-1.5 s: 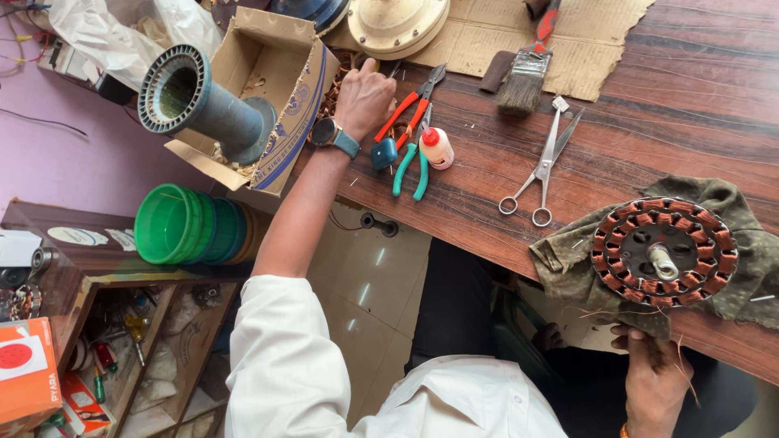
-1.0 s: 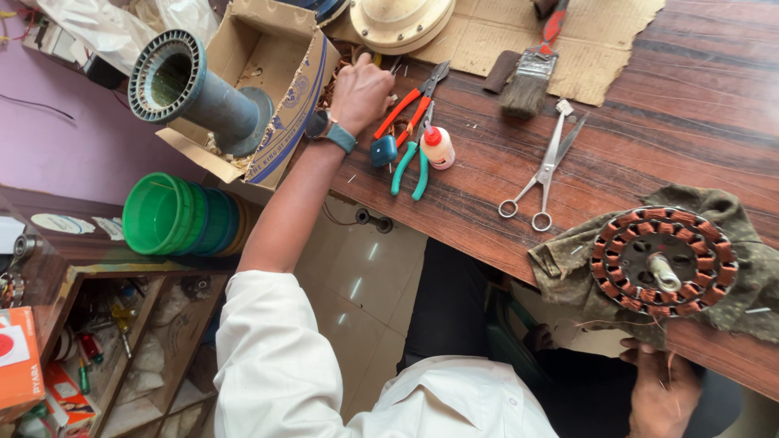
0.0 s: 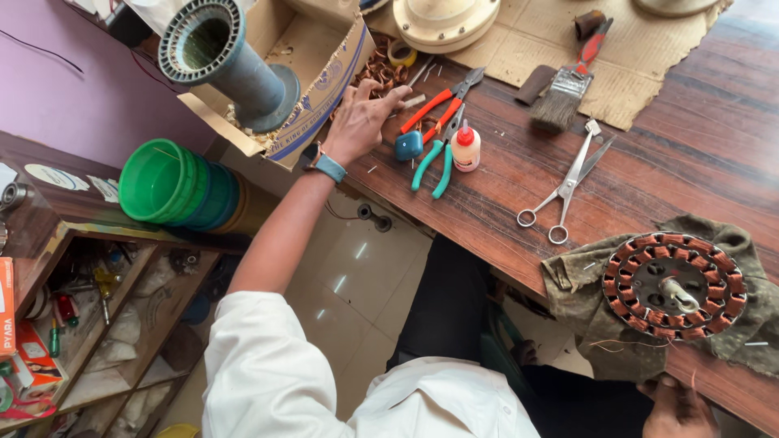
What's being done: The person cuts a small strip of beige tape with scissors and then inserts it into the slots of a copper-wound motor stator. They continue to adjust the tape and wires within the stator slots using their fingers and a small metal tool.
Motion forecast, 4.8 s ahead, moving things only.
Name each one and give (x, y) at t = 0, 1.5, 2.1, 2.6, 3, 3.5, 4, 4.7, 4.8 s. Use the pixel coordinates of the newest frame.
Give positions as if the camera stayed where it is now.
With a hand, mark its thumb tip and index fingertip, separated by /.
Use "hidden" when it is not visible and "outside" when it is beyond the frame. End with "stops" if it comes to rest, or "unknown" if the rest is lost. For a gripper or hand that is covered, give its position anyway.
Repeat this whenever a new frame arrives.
steel scissors: (567, 187) (567, 187) (567, 187) (567, 187) (567, 187) (567, 187) (576, 184) (552, 236) (550, 238)
long beige tape strip: (414, 101) hidden (400, 133) (401, 134) (391, 164) (386, 183) (449, 260) (447, 246) (459, 246)
left hand: (381, 114)/(408, 83) (376, 150)/(401, 132) (386, 197)/(396, 131) (393, 200)/(395, 118) (374, 190)/(384, 162) (374, 183)/(375, 182) (431, 272)/(438, 257) (433, 259)/(440, 247) (443, 259)/(451, 248)
right hand: (666, 379)/(669, 362) (660, 367)/(654, 356) (655, 377)/(649, 368) (616, 367)/(610, 355) (622, 385)/(617, 372) (551, 241)/(549, 220) (569, 236)/(565, 204) (526, 272)/(545, 245) (528, 276)/(553, 243)

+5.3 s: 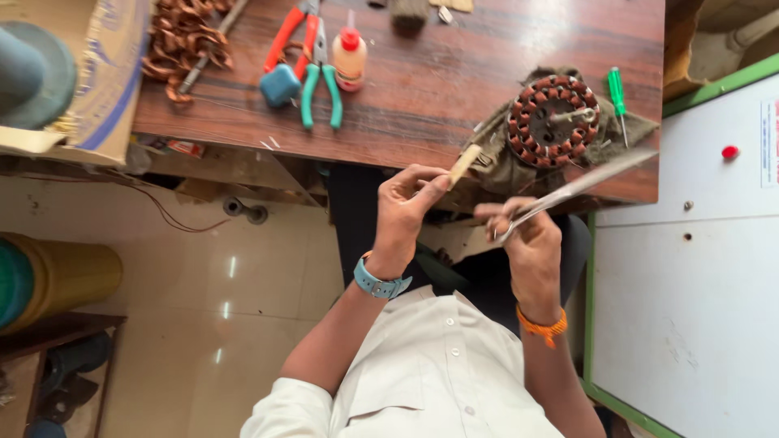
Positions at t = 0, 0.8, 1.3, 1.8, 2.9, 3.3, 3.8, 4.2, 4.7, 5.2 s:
steel scissors: (560, 196) (487, 201) (528, 178) (427, 218) (441, 217) (438, 209) (432, 206) (438, 205) (429, 206) (480, 228)
long beige tape strip: (464, 164) (470, 207) (408, 144) (439, 179) (447, 171) (443, 163) (441, 158) (451, 157) (439, 161) (470, 30)
left hand: (447, 183)/(450, 179) (463, 205)/(469, 192) (385, 149)/(391, 139) (408, 178)/(409, 173) (417, 182)/(421, 174) (416, 167)/(418, 164) (413, 168)/(417, 163) (421, 168)/(424, 163) (414, 170)/(416, 165) (393, 155)/(392, 139)
right hand: (499, 220)/(502, 209) (477, 214)/(483, 198) (476, 213)/(481, 197) (426, 277)/(411, 255) (448, 271)/(427, 257) (447, 260)/(426, 248) (441, 262)/(416, 248) (443, 267)/(420, 242) (442, 259)/(419, 248) (483, 277)/(463, 251)

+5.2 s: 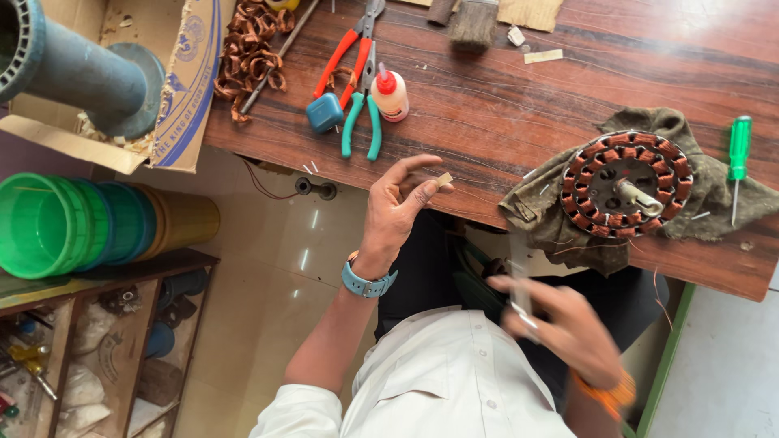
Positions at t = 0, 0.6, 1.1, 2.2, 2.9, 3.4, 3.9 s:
steel scissors: (520, 274) (727, 326) (640, 277) (510, 268) (496, 256) outside (746, 77)
small beige tape piece: (444, 180) (474, 208) (509, 225) (498, 212) (494, 215) (475, 220) (464, 239)
left hand: (435, 185)/(438, 165) (464, 215)/(467, 211) (501, 231)/(502, 226) (484, 207)/(491, 205) (486, 211)/(490, 212) (462, 217)/(475, 214) (453, 235)/(452, 208)
right hand: (513, 322)/(500, 289) (660, 340)/(669, 319) (537, 260)/(567, 235) (487, 329)/(485, 279) (482, 315)/(478, 276) (718, 293)/(726, 265) (719, 114)/(749, 99)

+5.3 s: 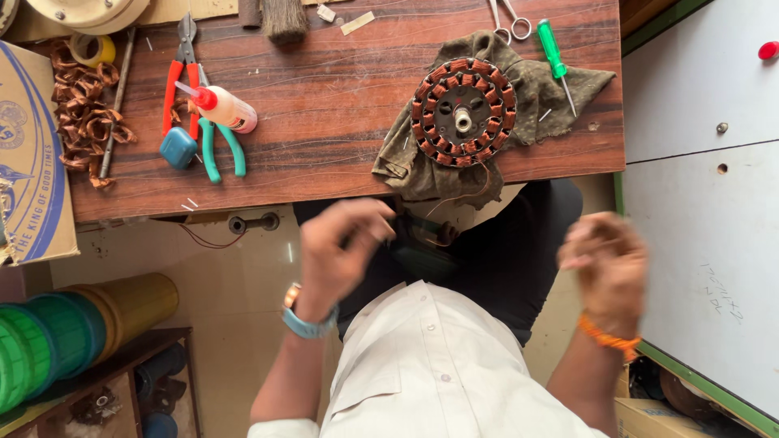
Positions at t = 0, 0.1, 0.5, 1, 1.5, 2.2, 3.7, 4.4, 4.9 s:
small beige tape piece: (660, 216) (680, 216) (667, 215) (652, 214) (600, 206) (495, 155) (504, 154) hidden hidden
left hand: (379, 225)/(387, 209) (362, 181)/(364, 167) (473, 130)/(477, 99) (444, 140)/(429, 125) (488, 158)/(488, 148) (468, 160)/(463, 155) (485, 170)/(479, 166) (479, 172)/(474, 167) (473, 171)/(470, 169)
right hand: (599, 243)/(597, 224) (681, 219)/(686, 217) (678, 239)/(679, 238) (652, 216)/(657, 217) (606, 205)/(612, 202) (502, 155)/(508, 150) (517, 156)/(509, 144) (512, 159)/(503, 146) (506, 159)/(508, 152)

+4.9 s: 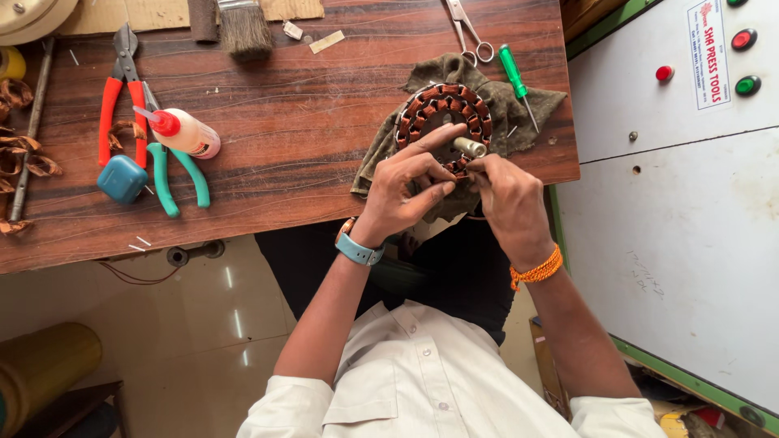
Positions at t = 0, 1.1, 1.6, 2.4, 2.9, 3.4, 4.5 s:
left hand: (448, 186)/(444, 184) (441, 186)/(433, 186) (434, 179)/(426, 178) (424, 183)/(420, 182) (419, 203)/(416, 201) (416, 188)/(417, 191) (412, 188)/(416, 194)
right hand: (475, 172)/(476, 166) (465, 168)/(476, 162) (457, 158)/(481, 149) (460, 174)/(473, 168) (452, 204)/(452, 196) (451, 213)/(448, 208) (465, 216)/(467, 218)

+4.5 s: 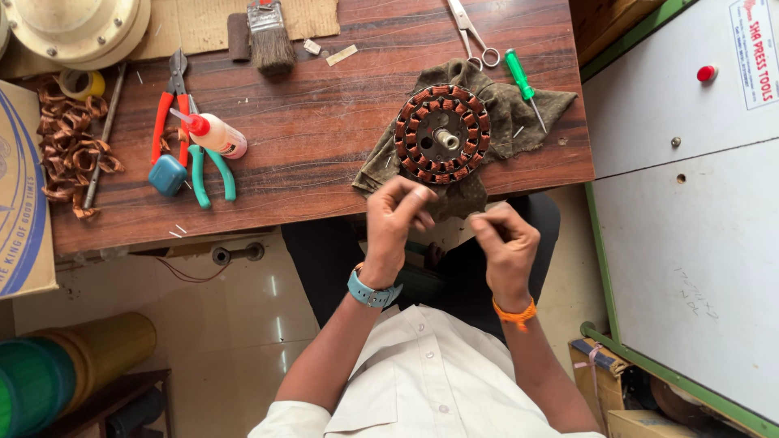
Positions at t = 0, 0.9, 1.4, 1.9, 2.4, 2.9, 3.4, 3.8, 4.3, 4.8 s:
left hand: (423, 190)/(428, 197) (463, 185)/(463, 179) (462, 177)/(453, 145) (464, 180)/(458, 145) (461, 181)/(458, 148) stops
right hand: (477, 219)/(480, 221) (499, 239)/(496, 245) (476, 210)/(477, 217) (480, 203)/(482, 211) (472, 210)/(475, 215) (476, 208)/(478, 212) (470, 213)/(473, 218) stops

